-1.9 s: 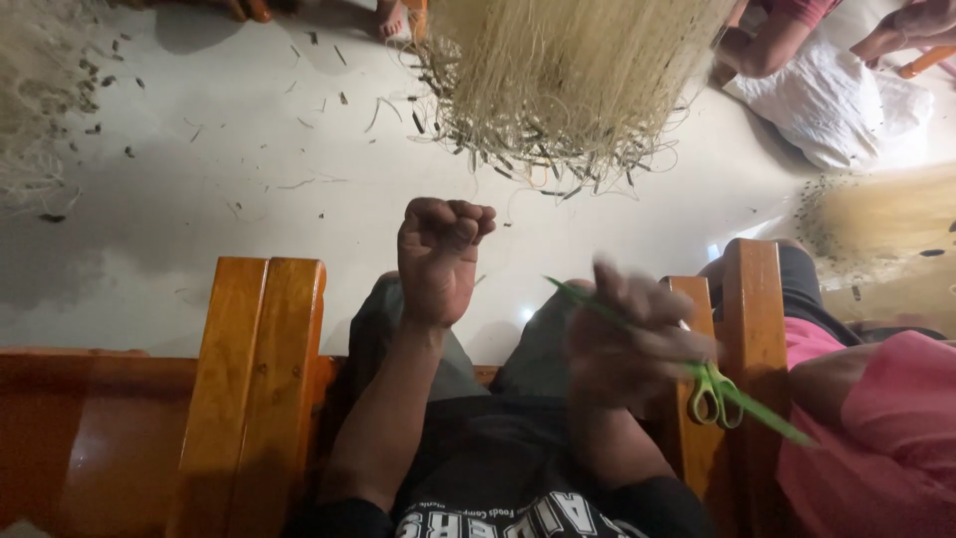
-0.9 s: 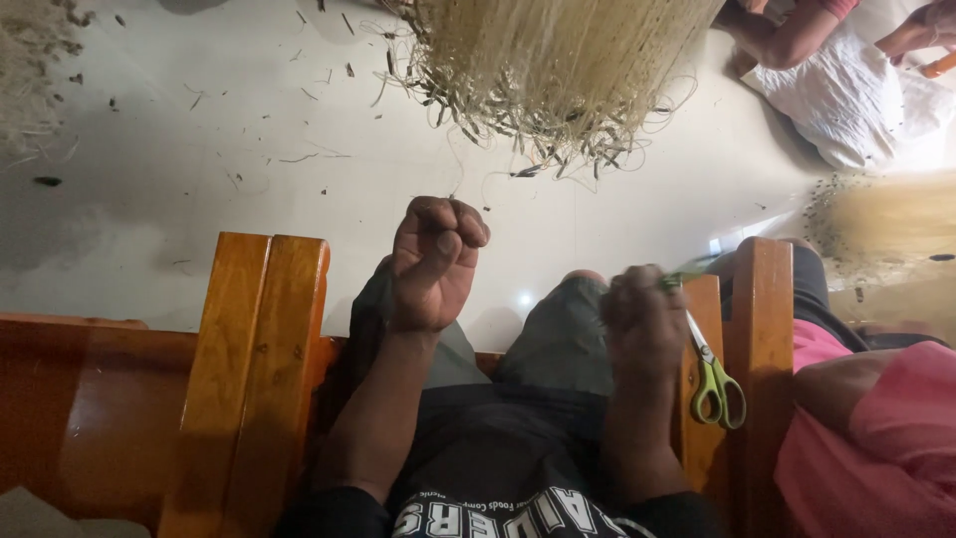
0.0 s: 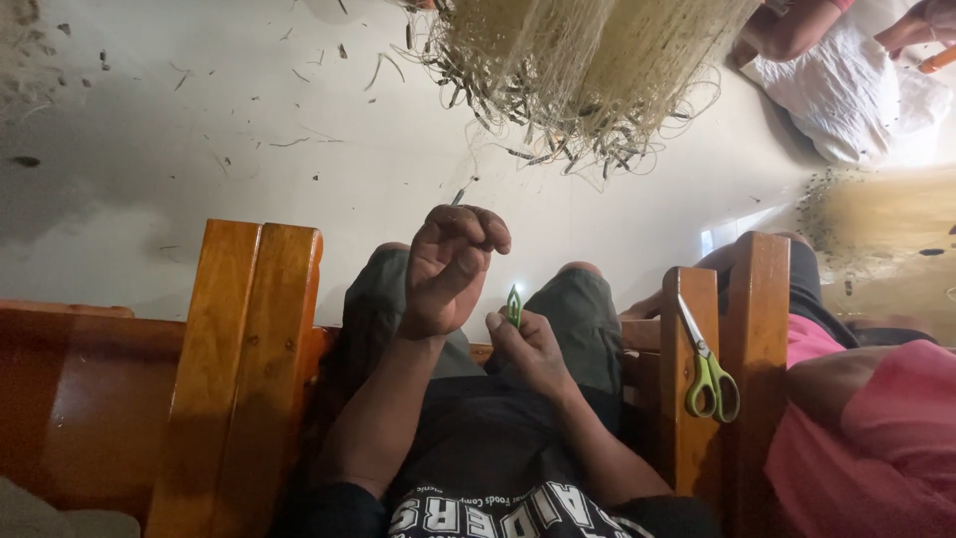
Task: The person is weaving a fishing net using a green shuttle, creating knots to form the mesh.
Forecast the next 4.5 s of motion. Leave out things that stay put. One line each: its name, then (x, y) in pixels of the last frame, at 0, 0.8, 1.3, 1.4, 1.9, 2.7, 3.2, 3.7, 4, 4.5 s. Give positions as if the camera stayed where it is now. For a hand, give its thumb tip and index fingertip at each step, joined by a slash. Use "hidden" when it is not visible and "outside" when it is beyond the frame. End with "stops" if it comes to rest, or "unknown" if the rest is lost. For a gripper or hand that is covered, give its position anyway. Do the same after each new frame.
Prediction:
green netting shuttle: (514, 311) (605, 381) (576, 202) (575, 200) (573, 269) (542, 317) (577, 241) (592, 217) (607, 283) (522, 340)
translucent fishing net with sinkers: (575, 72) (600, 81) (587, 61) (587, 60) (579, 51) (591, 54) (605, 58) (601, 69) (603, 72) (592, 62)
left hand: (473, 258)/(474, 239) (490, 240)/(457, 231) (464, 203)/(453, 223) (466, 201)/(456, 218) (515, 193)/(504, 207) (522, 184)/(491, 172) (458, 177)/(472, 180) (520, 213)/(532, 217) (540, 225)/(548, 223) (533, 236)/(521, 210)
right hand: (488, 315)/(497, 349) (568, 369)/(576, 389) (563, 203)/(573, 176) (553, 199)/(566, 168) (590, 242)/(617, 242) (528, 323)/(523, 338) (600, 251)/(564, 228) (597, 218)/(610, 189) (575, 249)/(598, 238) (524, 349)/(527, 331)

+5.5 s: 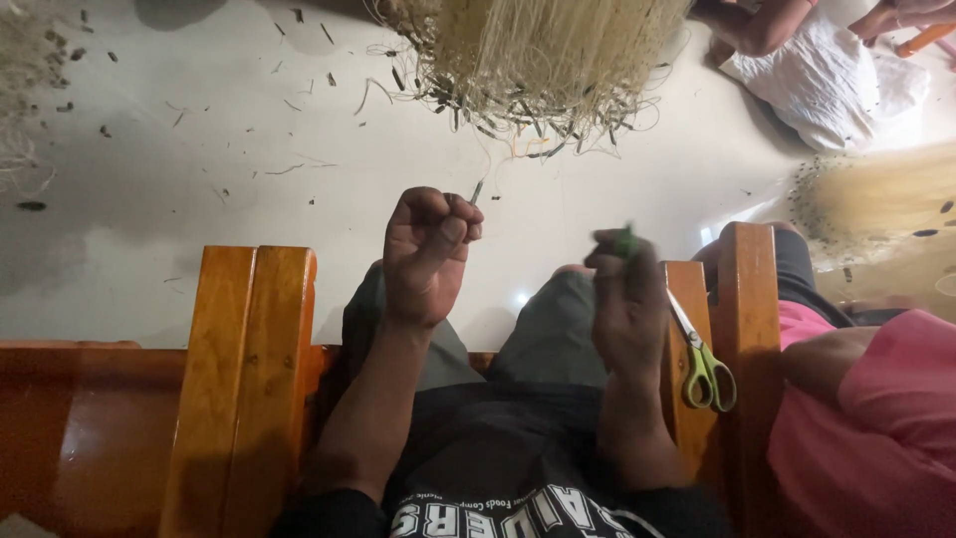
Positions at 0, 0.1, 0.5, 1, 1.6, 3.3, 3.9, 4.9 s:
green netting shuttle: (626, 245) (584, 257) (515, 304) (497, 322) (550, 335) (664, 225) (545, 180) (600, 266)
translucent fishing net with sinkers: (538, 67) (538, 66) (541, 82) (543, 90) (538, 81) (549, 69) (557, 81) (537, 72)
left hand: (459, 224)/(439, 208) (452, 229)/(434, 212) (446, 247)/(436, 229) (453, 258)/(452, 243) (449, 257)/(437, 245) (466, 183)/(449, 180) (465, 205)/(454, 198) (476, 191)/(454, 192)
right hand: (614, 262)/(602, 238) (560, 267)/(554, 259) (494, 306)/(491, 328) (478, 331)/(486, 351) (524, 336)/(545, 360) (660, 241)/(648, 217) (523, 203)/(503, 184) (570, 267)/(565, 253)

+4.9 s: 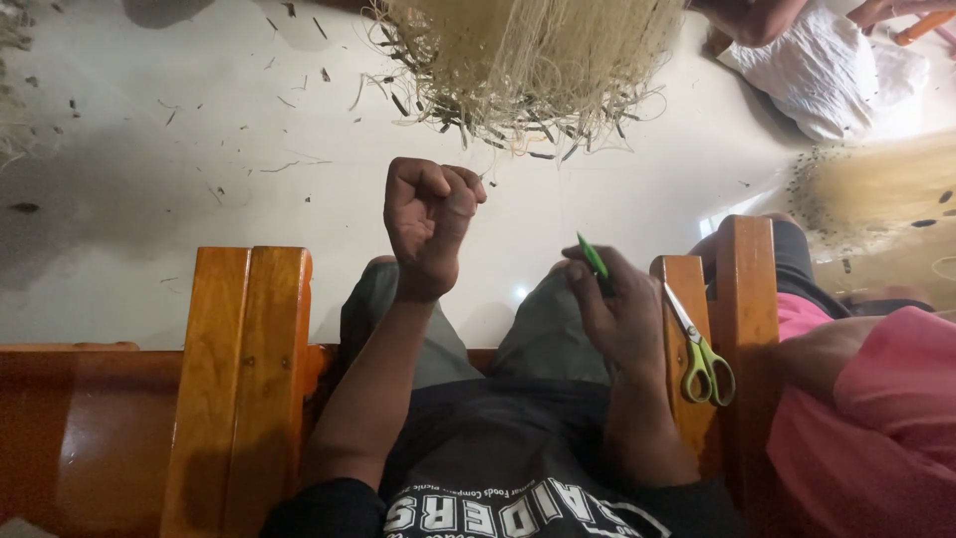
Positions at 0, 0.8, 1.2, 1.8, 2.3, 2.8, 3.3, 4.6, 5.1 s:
green netting shuttle: (596, 265) (542, 273) (546, 233) (539, 198) (627, 290) (559, 399) (544, 229) (518, 288) (497, 307)
translucent fishing net with sinkers: (529, 69) (533, 56) (540, 58) (549, 67) (540, 70) (527, 72) (530, 71) (529, 81) (530, 88)
left hand: (469, 191)/(446, 193) (500, 153)/(505, 146) (459, 176)/(466, 182) (501, 214)/(500, 216) (481, 221)/(486, 218) (498, 249)/(478, 222) (475, 228)/(466, 212) (443, 250)/(428, 235) (454, 268)/(447, 253)
right hand: (565, 266)/(561, 251) (526, 283)/(512, 260) (560, 238)/(536, 226) (525, 201)/(543, 184) (606, 310)/(623, 278) (556, 414)/(542, 411) (552, 242)/(542, 227) (490, 288)/(484, 304) (472, 308)/(472, 334)

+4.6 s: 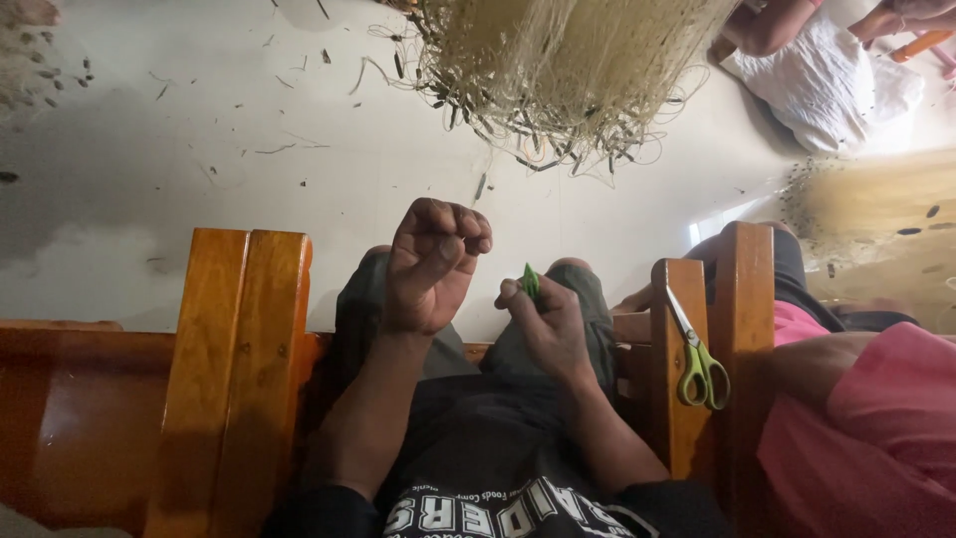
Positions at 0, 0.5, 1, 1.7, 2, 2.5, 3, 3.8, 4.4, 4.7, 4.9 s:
green netting shuttle: (530, 285) (508, 304) (531, 320) (553, 262) (549, 208) (646, 300) (741, 409) (534, 252) (523, 215) (576, 284) (669, 374)
left hand: (459, 244)/(445, 227) (469, 262)/(463, 247) (453, 262)/(463, 259) (461, 215)/(449, 219) (466, 204)/(455, 213) (496, 208)/(488, 214) (479, 212)/(470, 212) (439, 205)/(447, 200) (459, 235)/(468, 231) (486, 232)/(487, 223) (490, 227)/(492, 215)
right hand: (503, 284)/(495, 300) (482, 304)/(481, 330) (501, 321)/(525, 347) (564, 268)/(529, 229) (533, 205)/(541, 180) (663, 323)/(641, 288) (744, 417)/(743, 405) (543, 263)/(523, 246) (525, 223)/(548, 195) (566, 287)/(575, 275) (661, 408)/(687, 400)

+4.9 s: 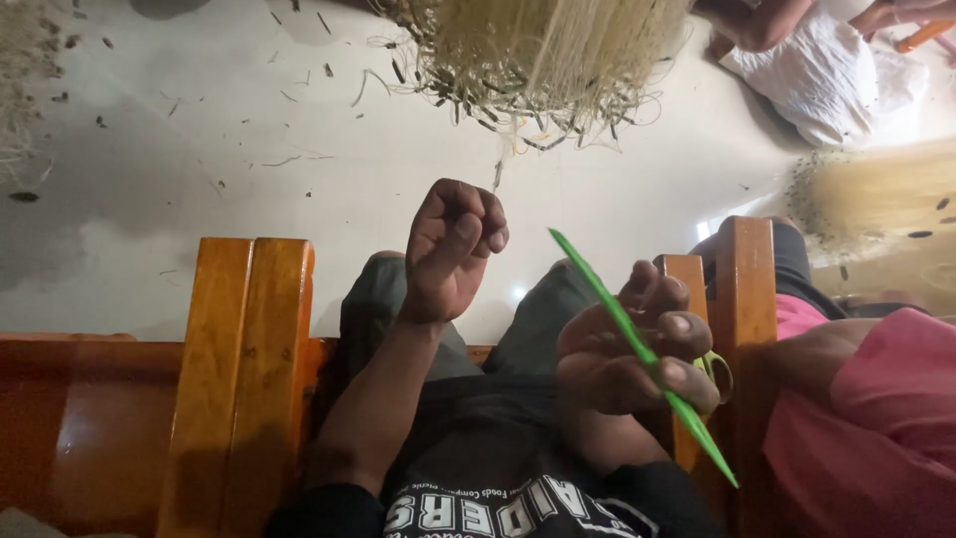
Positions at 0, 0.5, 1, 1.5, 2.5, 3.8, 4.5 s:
green netting shuttle: (644, 356) (490, 302) (520, 252) (692, 335) (659, 309) (493, 350) (539, 335)
translucent fishing net with sinkers: (538, 63) (547, 69) (549, 74) (535, 82) (512, 78) (535, 85) (531, 89)
left hand: (473, 223)/(475, 212) (457, 234)/(458, 214) (462, 226)/(451, 211) (439, 228)/(417, 219) (422, 245)/(409, 226) (444, 269)/(443, 252) (439, 260)/(427, 246)
right hand: (638, 389)/(661, 379) (493, 318)/(497, 272) (516, 257)/(515, 226) (675, 345)/(658, 301) (650, 293)/(635, 323) (461, 351)/(490, 375) (510, 340)/(528, 356)

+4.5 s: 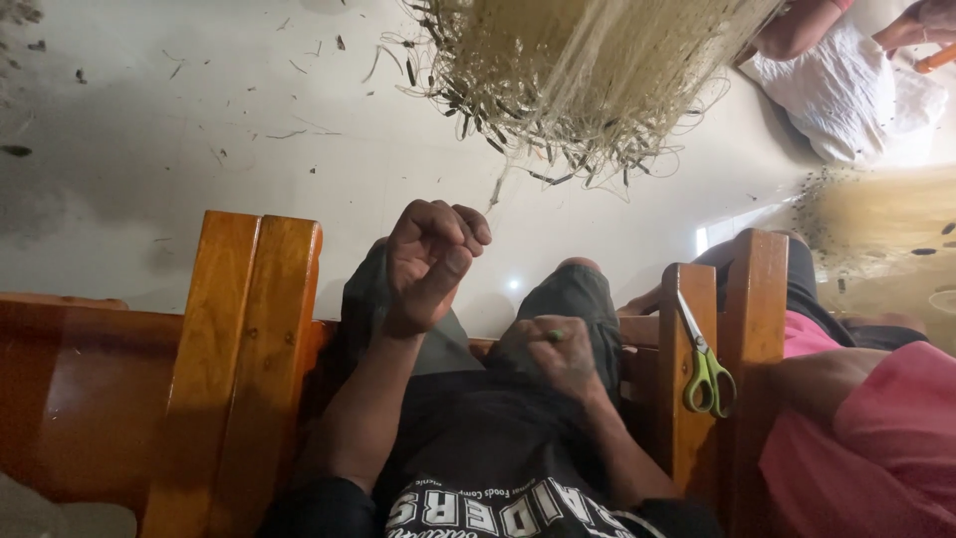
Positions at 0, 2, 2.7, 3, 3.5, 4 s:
green netting shuttle: (553, 335) (712, 253) (559, 286) (593, 237) (563, 210) (518, 444)
translucent fishing net with sinkers: (583, 81) (604, 62) (596, 64) (599, 58) (592, 58) (587, 51)
left hand: (466, 255)/(455, 240) (485, 138)/(475, 140) (513, 150)/(514, 140) (446, 166)/(456, 172) (489, 207)/(497, 219) (509, 196)/(514, 188)
right hand: (523, 338)/(539, 355) (691, 265)/(694, 247) (546, 284)/(551, 304) (604, 242)/(581, 223) (562, 213)/(585, 181) (509, 409)/(492, 403)

